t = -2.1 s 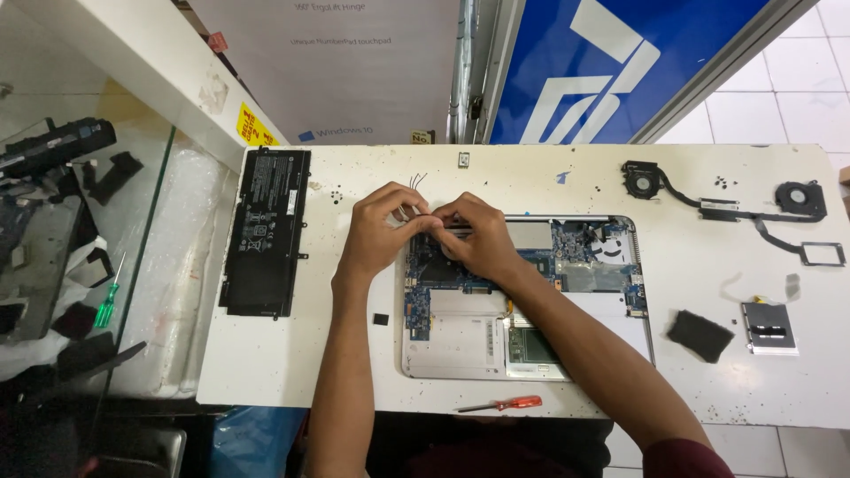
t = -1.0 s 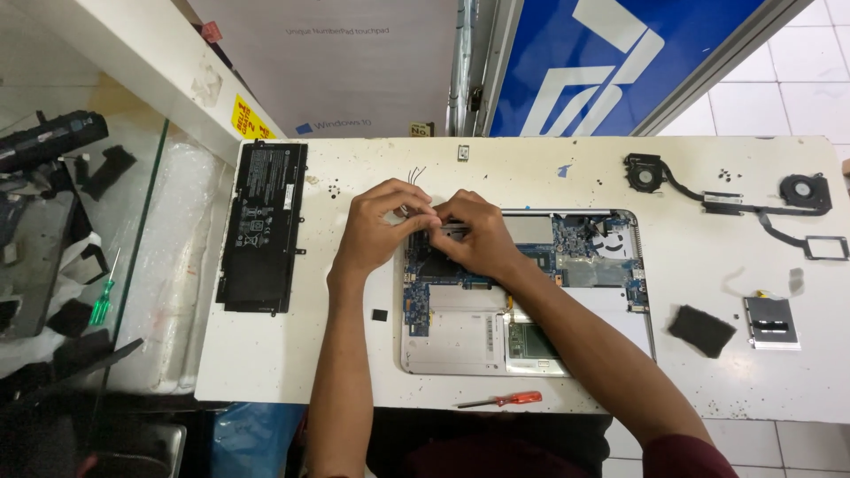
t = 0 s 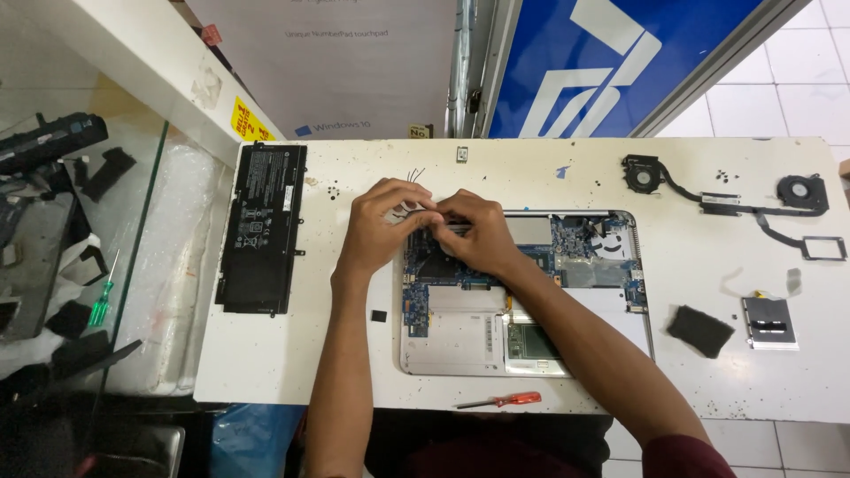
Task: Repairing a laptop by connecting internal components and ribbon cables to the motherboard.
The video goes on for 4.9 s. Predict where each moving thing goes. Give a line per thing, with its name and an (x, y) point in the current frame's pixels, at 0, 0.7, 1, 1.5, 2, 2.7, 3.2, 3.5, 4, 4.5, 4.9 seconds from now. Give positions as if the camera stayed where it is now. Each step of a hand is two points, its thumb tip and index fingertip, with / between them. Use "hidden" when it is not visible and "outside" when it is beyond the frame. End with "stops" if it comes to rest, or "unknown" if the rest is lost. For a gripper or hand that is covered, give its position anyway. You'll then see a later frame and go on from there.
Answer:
bundle of thin antenna wires: (413, 178) (417, 183) (419, 182) (416, 177) (424, 183) (434, 191) stops
left hand: (443, 216)/(437, 207) (434, 225)/(428, 225) (435, 227)/(425, 225) (435, 226)/(425, 227) (436, 226)/(428, 226) (420, 235)/(430, 220) (418, 237)/(429, 220) (415, 241)/(431, 212) (415, 242)/(430, 214) (417, 232)/(427, 223) (410, 239)/(427, 221)
right hand: (426, 220)/(427, 215) (446, 188)/(443, 201) stops

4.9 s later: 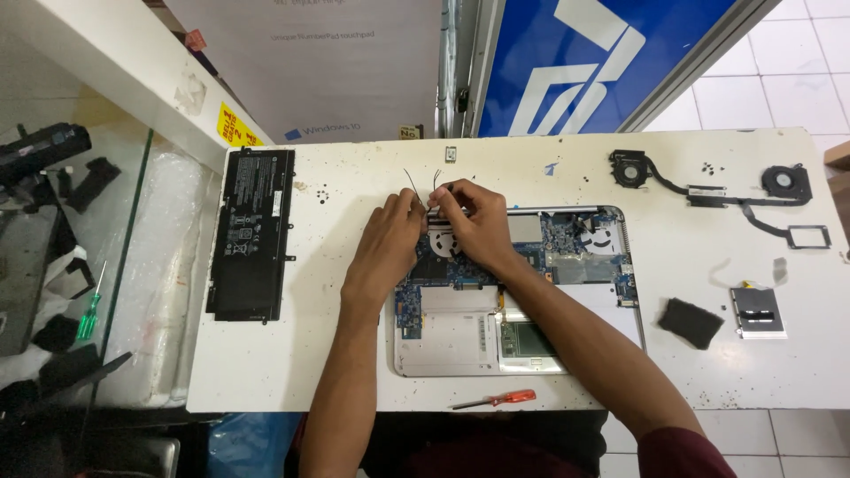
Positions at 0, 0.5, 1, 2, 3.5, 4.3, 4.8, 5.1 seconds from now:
left hand: (401, 243)/(417, 224) (403, 241)/(420, 233) (418, 206)/(420, 217) (430, 204)/(426, 209) stops
right hand: (436, 188)/(430, 199) (438, 190)/(432, 199) (427, 212)/(428, 207) (434, 206)/(435, 204) stops

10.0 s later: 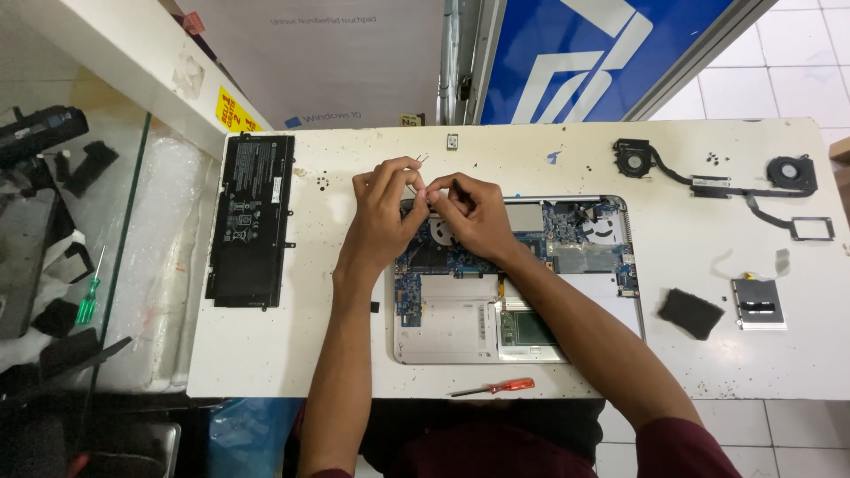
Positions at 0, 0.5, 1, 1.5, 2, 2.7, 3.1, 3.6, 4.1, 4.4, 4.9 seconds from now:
left hand: (425, 192)/(421, 195) (427, 194)/(422, 195) (425, 193)/(423, 195) (426, 190)/(423, 189) (424, 193)/(420, 198) (423, 193)/(419, 196) (424, 190)/(419, 192) (424, 191)/(424, 191) (424, 190)/(419, 192) (425, 189)/(422, 189) (380, 181)/(383, 183)
right hand: (431, 196)/(428, 191) (430, 197)/(427, 192) (431, 196)/(428, 191) (433, 194)/(427, 190) (431, 196)/(426, 192) (431, 196)/(425, 191) (432, 194)/(426, 190) (437, 192)/(428, 190) (438, 190)/(429, 188) (436, 190)/(433, 187) (460, 172)/(440, 178)

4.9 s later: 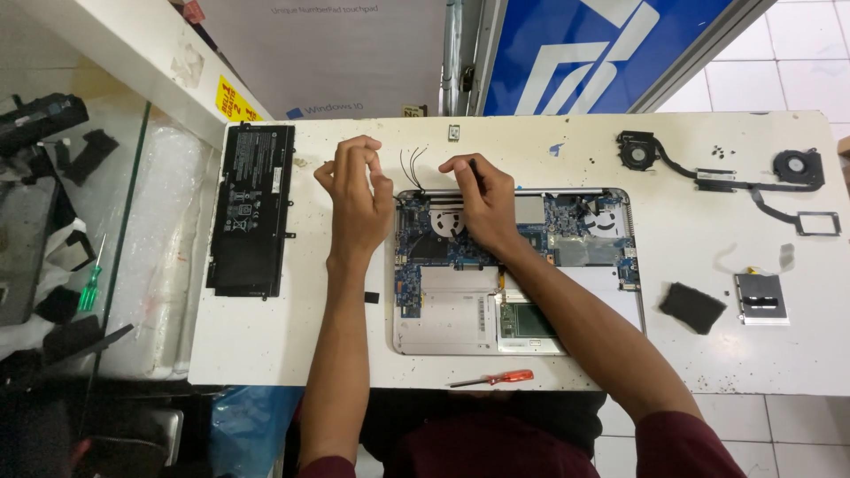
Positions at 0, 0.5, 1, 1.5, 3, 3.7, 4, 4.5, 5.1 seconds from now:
black tweezers: (475, 174) (476, 173) (471, 176) (476, 170) (619, 155) (475, 225) (399, 262) (245, 337) (612, 177)
left hand: (379, 171)/(382, 173) (396, 162)/(395, 166) (438, 173)/(433, 170) (441, 173)/(439, 172) (439, 176)/(436, 172) (474, 194)/(472, 194) (457, 185)/(453, 190) (456, 194)/(458, 196) (475, 165)/(471, 165)
right hand: (460, 162)/(440, 169) (460, 161)/(440, 169) (440, 178)/(437, 174) (444, 170)/(439, 169) (598, 157)/(602, 155) (266, 335)/(271, 340) (237, 347)/(247, 348) (214, 356)/(219, 342) (646, 154)/(602, 155)

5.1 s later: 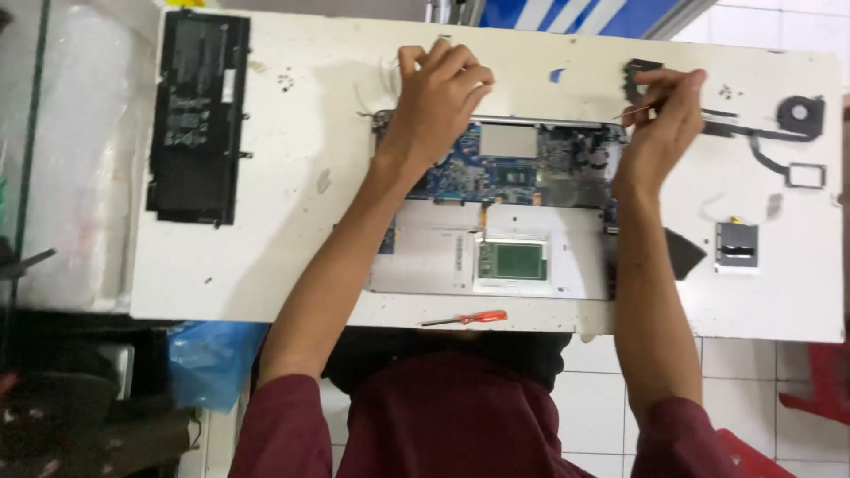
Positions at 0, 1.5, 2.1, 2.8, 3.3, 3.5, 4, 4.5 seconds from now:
bundle of thin antenna wires: (389, 77) (389, 77) (389, 77) (389, 77) (389, 77) (389, 77) (405, 110) (394, 107)
black tweezers: (648, 106) (646, 102) (640, 105) (634, 107) (639, 108) (634, 111) (650, 87) (434, 95)
small wireless card: (445, 41) hidden (361, 49) (350, 51) (342, 53) stops
left hand: (491, 83)/(487, 82) (445, 58)/(457, 57) (361, 61)/(365, 47) (404, 23)/(406, 16) (497, 132)/(488, 119) (481, 127)/(475, 123) (435, 119)/(426, 110) (420, 115)/(414, 109)
right hand: (696, 79)/(640, 80) (689, 81)/(629, 102) (685, 86)/(625, 103) (687, 86)/(625, 108) (664, 88)/(613, 118) (657, 90)/(612, 117) (673, 75)/(632, 85) (421, 100)/(427, 118)

